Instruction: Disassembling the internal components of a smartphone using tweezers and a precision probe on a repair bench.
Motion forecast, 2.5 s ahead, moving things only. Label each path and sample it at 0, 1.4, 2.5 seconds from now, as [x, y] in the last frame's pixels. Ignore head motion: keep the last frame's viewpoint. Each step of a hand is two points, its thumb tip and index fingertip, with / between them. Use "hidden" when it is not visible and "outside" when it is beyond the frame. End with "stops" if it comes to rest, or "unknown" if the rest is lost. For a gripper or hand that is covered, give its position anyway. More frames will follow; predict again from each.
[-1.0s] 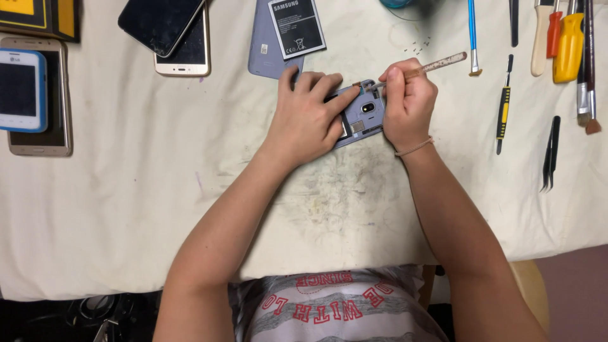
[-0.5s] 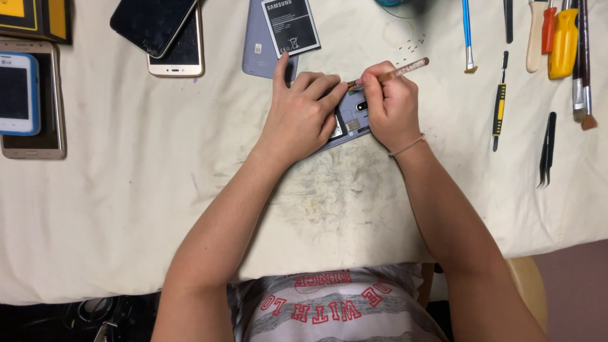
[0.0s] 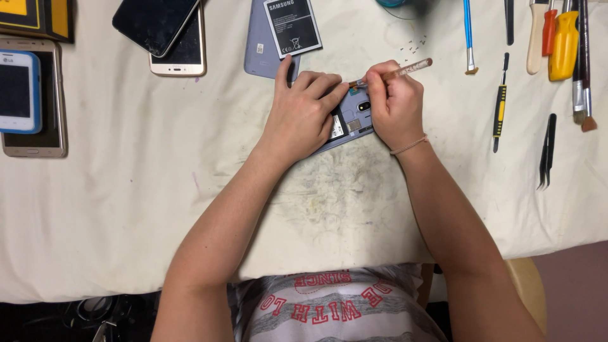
thin rose-gold handled brush: [392, 74] [381, 99] [368, 111]
right hand: [374, 73]/[367, 83] [376, 96]/[358, 92] [363, 101]/[355, 94]

